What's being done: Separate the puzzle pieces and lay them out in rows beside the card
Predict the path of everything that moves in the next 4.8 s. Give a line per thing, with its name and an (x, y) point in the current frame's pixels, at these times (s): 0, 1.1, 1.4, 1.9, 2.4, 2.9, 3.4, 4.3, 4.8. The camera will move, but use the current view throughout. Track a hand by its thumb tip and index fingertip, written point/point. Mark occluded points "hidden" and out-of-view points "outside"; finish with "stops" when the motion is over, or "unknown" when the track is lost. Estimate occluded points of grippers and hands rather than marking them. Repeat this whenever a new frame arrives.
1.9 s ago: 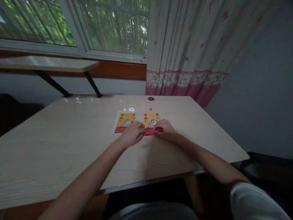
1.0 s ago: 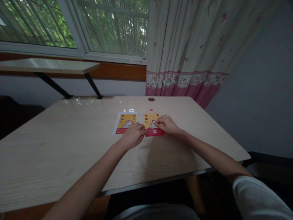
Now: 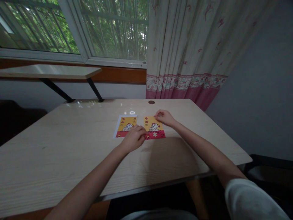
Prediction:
small pink puzzle piece: (155, 117) (154, 126) (154, 126) (151, 133) hidden hidden hidden hidden hidden
left hand: (144, 135)/(149, 135) (150, 127)/(152, 128) (152, 128)/(153, 129) (145, 130)/(148, 130) (148, 136)/(154, 136) (148, 135)/(152, 136) (149, 136)/(152, 138) (149, 134)/(150, 128) (127, 125)/(128, 122)
right hand: (156, 118)/(155, 116) (159, 127)/(158, 124) (157, 129)/(156, 125) (157, 133)/(156, 130) (157, 136)/(156, 132) (157, 134)/(156, 133) (156, 134)/(156, 133) (159, 132)/(158, 124) (165, 124)/(164, 119)

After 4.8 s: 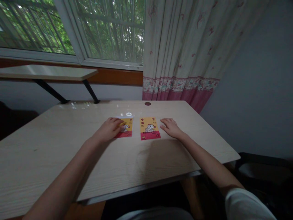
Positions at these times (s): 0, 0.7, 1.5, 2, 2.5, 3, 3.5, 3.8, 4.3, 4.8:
yellow and red jigsaw puzzle: (150, 128) (146, 129) (190, 130) stops
white-bordered picture card: (125, 128) (125, 128) (125, 128) (126, 125) (146, 119) (179, 111) stops
left hand: (124, 127)/(124, 123) (116, 127)/(118, 125) (118, 128)/(119, 126) (122, 130)/(124, 129) (128, 132)/(130, 128) (126, 132)/(129, 130) (133, 126)/(133, 123) (141, 126)/(135, 120) (141, 126)/(135, 119) unknown
right hand: (161, 125)/(160, 121) (144, 127)/(146, 123) (187, 130)/(184, 124) (176, 128)/(174, 124) (151, 121)/(150, 119) (183, 112)/(182, 112) unknown

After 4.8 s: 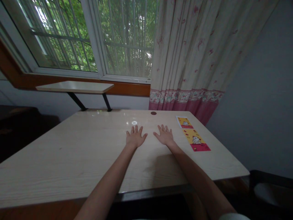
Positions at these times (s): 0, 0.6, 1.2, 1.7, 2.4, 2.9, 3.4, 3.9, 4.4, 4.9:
yellow and red jigsaw puzzle: (196, 140) (196, 140) (196, 140) (196, 140) (196, 140) (196, 140) (195, 145) (171, 141) (155, 139) (151, 139)

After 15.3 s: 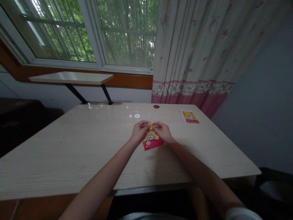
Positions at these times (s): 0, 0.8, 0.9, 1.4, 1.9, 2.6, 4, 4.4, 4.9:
white-bordered picture card: (190, 117) (190, 117) (190, 117) (189, 116) (146, 114) stops
left hand: (152, 125)/(150, 124) (150, 125)/(149, 124) (150, 125)/(148, 124) (146, 128)/(148, 128) (144, 127)/(145, 129) (148, 143)/(142, 134) (147, 142)/(146, 134) (146, 141)/(146, 135) (145, 137)/(144, 130)
right hand: (153, 127)/(152, 125) (156, 124)/(154, 123) (156, 124)/(154, 124) (179, 118)/(184, 119) (152, 118)/(153, 121) (153, 130)/(153, 123) (153, 138)/(151, 135) (152, 135)/(151, 132) (152, 131)/(151, 128)

